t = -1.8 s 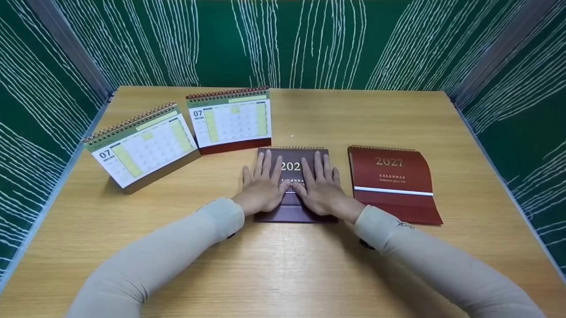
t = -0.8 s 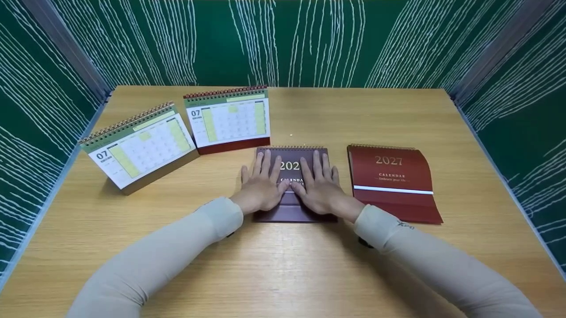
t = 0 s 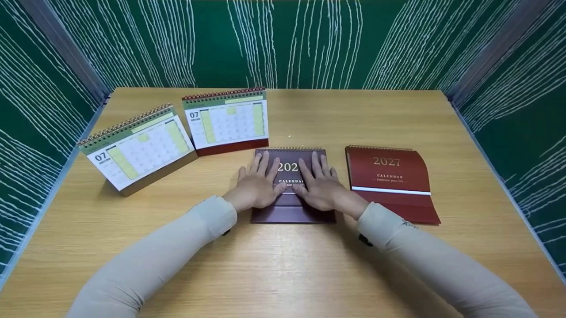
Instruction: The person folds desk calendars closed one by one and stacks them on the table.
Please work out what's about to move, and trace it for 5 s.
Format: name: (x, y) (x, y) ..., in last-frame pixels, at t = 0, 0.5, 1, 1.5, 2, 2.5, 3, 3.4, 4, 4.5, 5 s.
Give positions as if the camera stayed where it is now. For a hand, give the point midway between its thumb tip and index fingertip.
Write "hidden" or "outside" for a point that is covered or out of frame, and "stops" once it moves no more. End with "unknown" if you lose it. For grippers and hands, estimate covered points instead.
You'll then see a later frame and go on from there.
left hand: (294, 169) (289, 170) (282, 164) (270, 156) (263, 157) (262, 163) (263, 166) (264, 166) (267, 166) (268, 168) (268, 164)
right hand: (309, 170) (313, 169) (324, 164) (340, 153) (347, 158) (347, 162) (345, 163) (338, 163) (340, 164) (340, 170) (341, 162)

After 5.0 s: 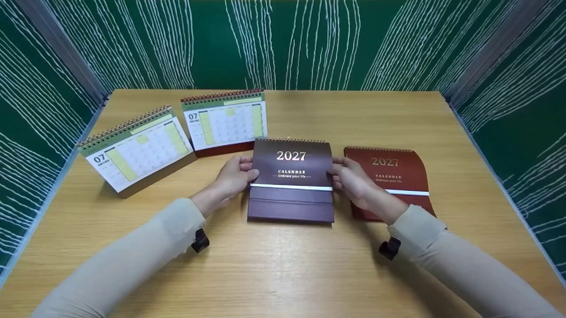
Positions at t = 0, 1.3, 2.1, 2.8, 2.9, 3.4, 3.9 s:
dark brown desk calendar: (292, 179) (296, 176) (311, 171) (346, 169) (351, 170) (378, 170) (393, 174)
left hand: (267, 165) (272, 152) (287, 149) (322, 147) (326, 147) (352, 151) (364, 156)
right hand: (340, 163) (342, 150) (355, 144) (390, 144) (393, 144) (418, 145) unknown

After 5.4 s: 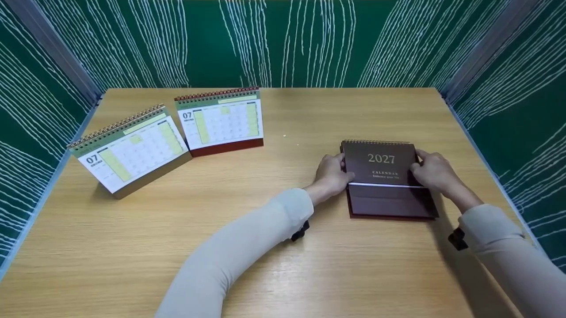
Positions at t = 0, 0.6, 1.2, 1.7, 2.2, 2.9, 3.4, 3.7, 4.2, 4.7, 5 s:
left hand: (359, 162) (360, 162) (359, 163) (345, 159) (305, 150) (244, 136) (216, 128) (206, 128) (201, 128) stops
right hand: (428, 154) (428, 155) (428, 156) (428, 153) (418, 141) (387, 123) (358, 114) (343, 110) (311, 105) (283, 102) (276, 102)

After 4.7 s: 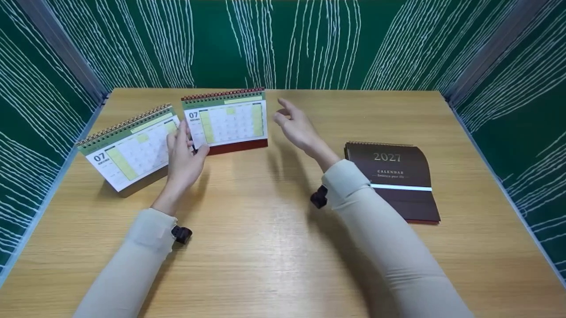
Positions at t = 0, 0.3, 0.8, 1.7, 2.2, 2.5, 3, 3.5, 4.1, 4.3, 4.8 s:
right hand: (288, 103) (281, 103) (273, 102) (281, 102) (281, 98) (283, 92) (279, 83) stops

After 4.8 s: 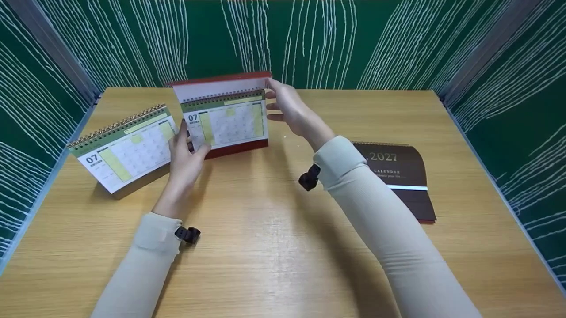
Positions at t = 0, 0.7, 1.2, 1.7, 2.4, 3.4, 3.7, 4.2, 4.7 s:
left hand: (207, 128) (208, 126) (203, 116) (200, 115) (193, 119) (199, 120) stops
right hand: (275, 79) (276, 84) (276, 90) (278, 94) (277, 98) stops

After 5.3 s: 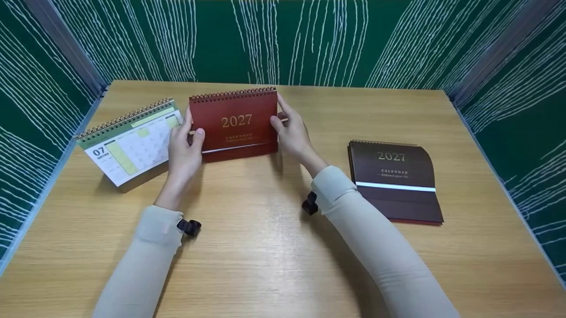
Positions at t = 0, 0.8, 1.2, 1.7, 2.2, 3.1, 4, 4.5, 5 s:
red desk calendar: (235, 125) (250, 135) (270, 139) (291, 145) (294, 147) (294, 150) (292, 154) (292, 157) (292, 159)
left hand: (206, 115) (220, 119) (240, 123) (262, 124) (267, 126) (269, 132) (269, 136) (269, 138) (269, 140)
right hand: (286, 100) (302, 111) (321, 117) (340, 123) (344, 124) (341, 130) (339, 131) (338, 135) (337, 139)

